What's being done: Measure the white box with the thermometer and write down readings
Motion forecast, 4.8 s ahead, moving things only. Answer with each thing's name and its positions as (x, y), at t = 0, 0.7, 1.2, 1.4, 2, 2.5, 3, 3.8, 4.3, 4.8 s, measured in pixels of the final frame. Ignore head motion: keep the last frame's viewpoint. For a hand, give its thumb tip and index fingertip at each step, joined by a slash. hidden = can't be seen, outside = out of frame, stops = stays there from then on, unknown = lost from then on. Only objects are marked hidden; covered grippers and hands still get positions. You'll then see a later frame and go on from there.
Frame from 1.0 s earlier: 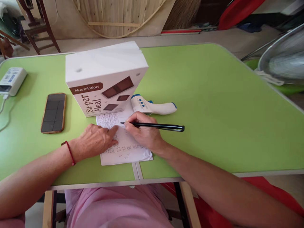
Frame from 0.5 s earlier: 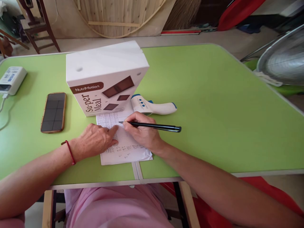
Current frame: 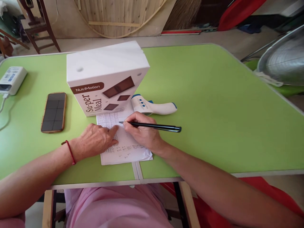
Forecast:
white Super Meal box: (107, 82) (107, 82) (105, 82) (107, 80) (117, 99) (119, 104) stops
white and blue infrared thermometer: (151, 106) (151, 106) (151, 106) (151, 106) (155, 109) (178, 81) (147, 124) (144, 125) stops
black pen: (151, 126) (146, 140) (137, 138) stops
left hand: (115, 141)/(113, 130) (117, 134)/(108, 133) (102, 107)/(89, 86) (100, 105)/(85, 85) (102, 112)/(101, 98) (105, 114)/(103, 100) (109, 117)/(104, 99) (110, 119)/(104, 109) (109, 127)/(104, 114) (107, 133)/(108, 117)
right hand: (125, 122)/(128, 126) (131, 125)/(122, 125) (139, 123)/(127, 124) (137, 126)/(126, 124) (156, 110)/(147, 104) (156, 104)/(166, 93) (138, 143)/(135, 140) (133, 147)/(129, 145) (134, 145)/(128, 145) (133, 150)/(126, 138)

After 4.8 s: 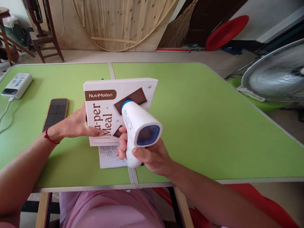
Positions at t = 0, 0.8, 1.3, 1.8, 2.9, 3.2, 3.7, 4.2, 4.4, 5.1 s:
white Super Meal box: (119, 112) (106, 89) (108, 91) (110, 89) stops
white and blue infrared thermometer: (139, 130) (144, 113) (147, 114) stops
black pen: (134, 144) (134, 144) (134, 144) (134, 144) (148, 132) stops
left hand: (106, 136)/(108, 123) (99, 112)/(93, 101) (99, 112)/(93, 100) (110, 136)/(112, 134) (109, 142)/(111, 134) stops
right hand: (129, 152)/(123, 142) (149, 119)/(139, 109) (143, 123)/(132, 117) (133, 133)/(127, 135) (124, 129)/(127, 133) (123, 130)/(126, 134) (123, 131)/(126, 135) stops

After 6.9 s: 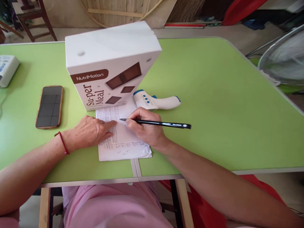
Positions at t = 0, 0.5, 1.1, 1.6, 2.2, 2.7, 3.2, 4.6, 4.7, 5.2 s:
white Super Meal box: (111, 69) (111, 69) (111, 69) (111, 69) (107, 70) (116, 87) (124, 98) (123, 101) stops
white and blue infrared thermometer: (154, 101) (154, 101) (154, 101) (154, 101) (154, 101) (154, 101) (156, 103) (160, 122) stops
black pen: (156, 123) (155, 123) (159, 122) (136, 130) (137, 138) stops
left hand: (109, 133)/(111, 125) (109, 132)/(111, 125) (109, 132)/(110, 125) (105, 113)/(98, 111) (100, 99)/(85, 78) (94, 100)/(89, 86) (100, 108)/(90, 93) (101, 112)/(98, 94) (101, 112)/(98, 93) (103, 114)/(97, 92)
right hand: (129, 119)/(132, 124) (128, 120)/(132, 124) (130, 118)/(132, 122) (139, 119)/(125, 113) (125, 130)/(124, 117) (144, 116)/(137, 117) (152, 107)/(148, 102) (144, 152)/(135, 147) (145, 151)/(135, 147) (145, 149)/(133, 142)

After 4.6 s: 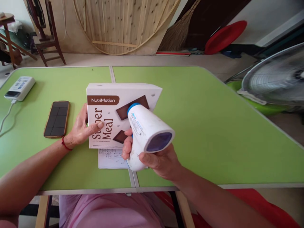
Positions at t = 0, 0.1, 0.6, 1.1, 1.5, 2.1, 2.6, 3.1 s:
white Super Meal box: (122, 116) (122, 116) (123, 116) (120, 115) (116, 106) (104, 92) stops
white and blue infrared thermometer: (146, 133) (146, 133) (147, 133) (145, 134) (182, 116) (142, 115) (147, 115) (147, 115)
black pen: (133, 147) (133, 147) (133, 147) (133, 147) (133, 147) (133, 147) (133, 147) (141, 131)
left hand: (103, 124)/(101, 109) (103, 124)/(101, 109) (104, 126)/(100, 108) (103, 136)/(102, 121) (101, 123)/(100, 106) (96, 111)/(90, 96) (105, 132)/(104, 127) (109, 151)/(109, 136)
right hand: (137, 157)/(131, 155) (137, 156)/(131, 155) (137, 155)/(129, 151) (135, 158)/(130, 150) (152, 134)/(162, 119) (148, 120)/(140, 110) (134, 131)/(125, 128) (133, 131)/(131, 133)

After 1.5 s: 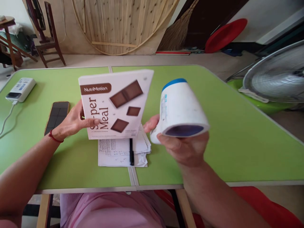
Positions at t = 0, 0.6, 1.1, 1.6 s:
white Super Meal box: (115, 106) (103, 92) stops
white and blue infrared thermometer: (179, 114) (142, 114) (147, 114) (147, 114)
black pen: (131, 146) (131, 146) (131, 146) (141, 131)
left hand: (101, 123)/(100, 106) (96, 111)/(90, 96) (104, 131)/(103, 126) (109, 150)/(109, 136)
right hand: (151, 132)/(160, 118) (148, 119)/(140, 110) (134, 130)/(125, 128) (133, 131)/(130, 133)

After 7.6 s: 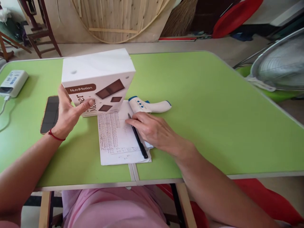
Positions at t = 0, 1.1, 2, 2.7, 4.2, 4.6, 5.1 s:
white Super Meal box: (98, 84) (109, 96) (113, 105) (115, 105) (109, 93) (96, 81) (101, 85)
white and blue infrared thermometer: (148, 106) (176, 96) (140, 117) (139, 120) (178, 106) (146, 111) (148, 112)
left hand: (94, 101)/(77, 83) (95, 110)/(96, 101) (101, 117)/(99, 110) (104, 119)/(101, 102) (101, 121)/(100, 104) (95, 112)/(88, 97) (95, 110)/(88, 100)
right hand: (137, 121)/(125, 123) (150, 115)/(152, 106) (125, 135)/(123, 130) (126, 137)/(124, 141) (154, 131)/(148, 126) (152, 115)/(142, 108) (154, 114)/(140, 106)

